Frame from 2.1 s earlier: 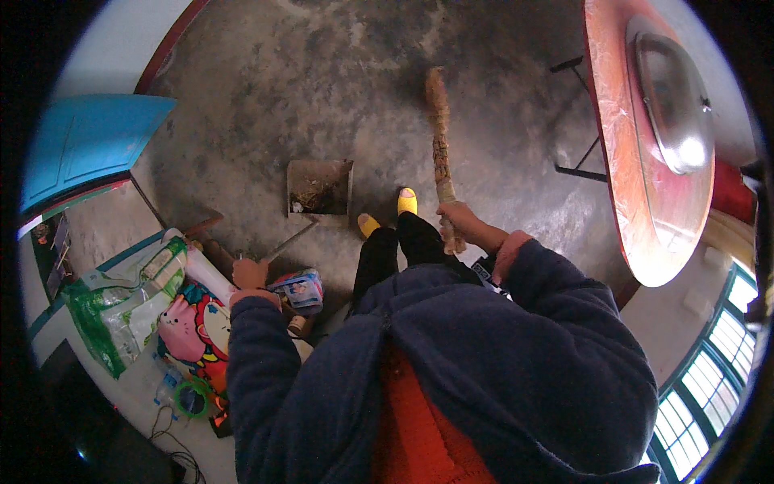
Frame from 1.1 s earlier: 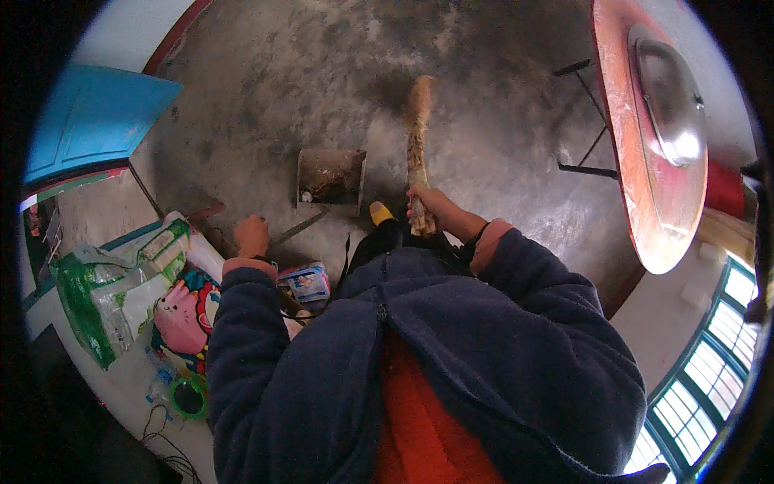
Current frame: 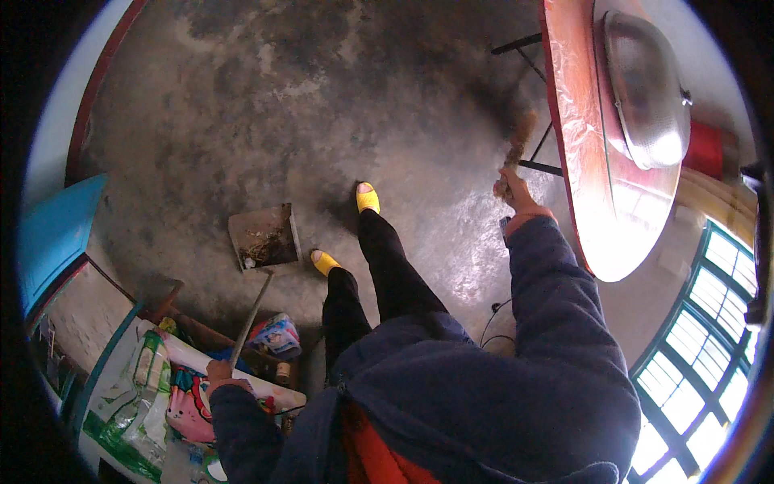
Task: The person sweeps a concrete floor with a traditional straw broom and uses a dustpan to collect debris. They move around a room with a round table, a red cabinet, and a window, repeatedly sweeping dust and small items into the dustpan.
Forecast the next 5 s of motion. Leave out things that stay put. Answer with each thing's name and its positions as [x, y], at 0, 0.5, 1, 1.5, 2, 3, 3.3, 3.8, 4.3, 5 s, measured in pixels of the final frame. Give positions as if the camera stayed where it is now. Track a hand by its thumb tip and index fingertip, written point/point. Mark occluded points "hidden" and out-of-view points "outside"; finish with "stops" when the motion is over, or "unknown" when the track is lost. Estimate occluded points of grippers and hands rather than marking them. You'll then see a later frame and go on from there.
straw broom: [515, 154] [359, 179] [406, 159] [407, 81] [334, 184] [341, 228] [380, 217] [363, 219] [327, 260] [347, 255]
long-handled metal dustpan: [265, 241] [263, 248] [260, 250] [256, 247] [256, 259] [260, 256] [266, 227] [274, 212] stops
left hand: [226, 364]/[221, 365] [226, 356]/[217, 361] [220, 354]/[215, 357] [224, 364]/[219, 364] [223, 352]/[216, 355] [224, 323]/[219, 322] [225, 289]/[217, 287] [225, 261]/[218, 260] [223, 259]/[216, 259] [225, 267]/[217, 267]
right hand: [498, 170]/[496, 178] [358, 263]/[378, 245] [421, 222]/[427, 215] [390, 124]/[402, 119] [401, 254]/[399, 217] [388, 302]/[389, 275] [400, 286]/[404, 265] [373, 287]/[386, 262] [387, 332]/[387, 301] [412, 330]/[412, 298]

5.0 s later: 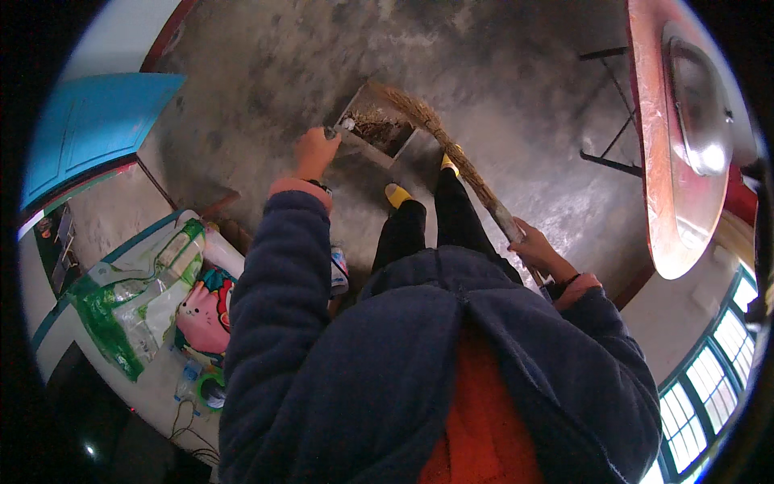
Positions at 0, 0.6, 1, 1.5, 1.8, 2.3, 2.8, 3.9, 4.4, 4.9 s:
straw broom: [460, 161] [443, 166] [459, 157] [439, 165] [445, 112] [401, 164] [507, 78] outside outside outside
long-handled metal dustpan: [379, 126] [364, 139] [364, 140] [363, 139] [353, 147] [342, 158] [331, 135] [307, 114] stops
left hand: [338, 135]/[325, 137] [327, 154]/[314, 153] [320, 168]/[309, 169] [318, 171]/[308, 175] [303, 188]/[298, 194] [292, 198]/[286, 206] [273, 173]/[269, 185] [250, 162]/[245, 177] [247, 181]/[247, 174] [258, 187]/[251, 183]
right hand: [506, 247]/[509, 218] [487, 246]/[485, 222] [505, 244]/[507, 216] [501, 246]/[500, 218] [469, 174]/[475, 153] [486, 232]/[479, 206] [505, 132]/[508, 136] [476, 16]/[480, 24] [437, 14]/[444, 19] outside

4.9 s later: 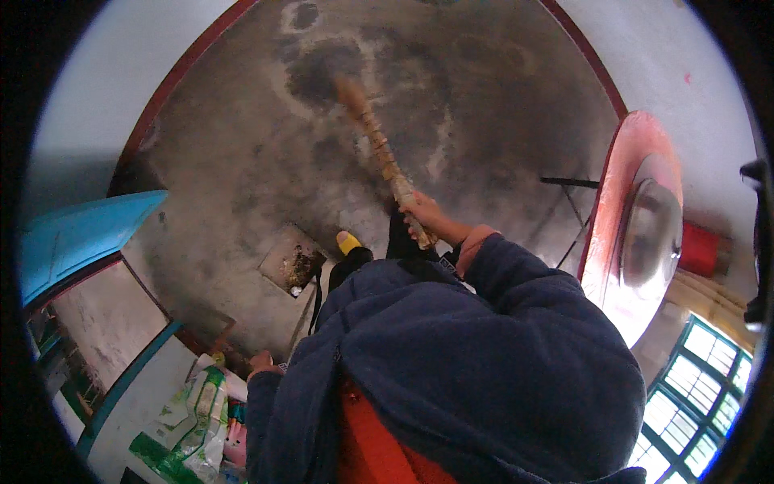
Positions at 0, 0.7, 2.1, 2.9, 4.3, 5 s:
straw broom: [383, 157] [429, 108] [285, 103] [301, 14] [295, 27] [276, 79]
left hand: [277, 363]/[269, 356] [279, 349]/[267, 367] [290, 342]/[277, 370] [291, 315]/[282, 338] [276, 244]/[265, 268] [266, 267]/[256, 293]
right hand: [402, 210]/[403, 210] [425, 137]/[429, 142] [323, 112]/[329, 111] [320, 23]/[327, 27] [336, 16]/[331, 15] [311, 69]/[313, 69]

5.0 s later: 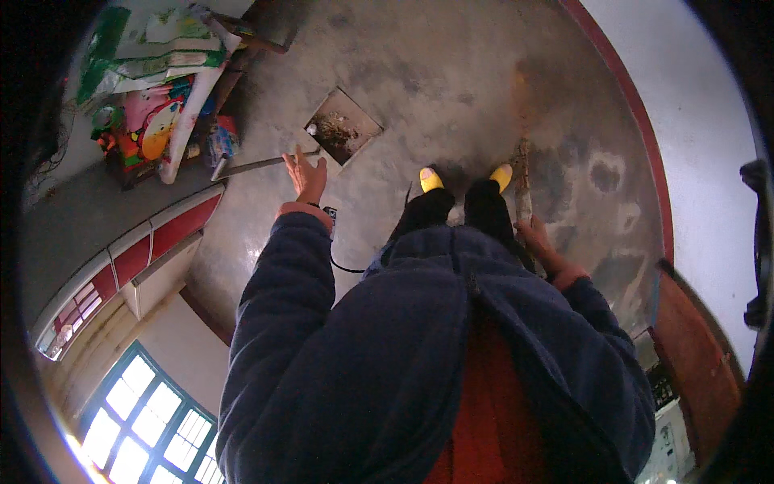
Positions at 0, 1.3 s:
straw broom: [524, 181] [537, 23]
left hand: [323, 161]/[297, 144] [286, 167]/[254, 166]
right hand: [519, 225]/[521, 222] [543, 77]/[550, 71]

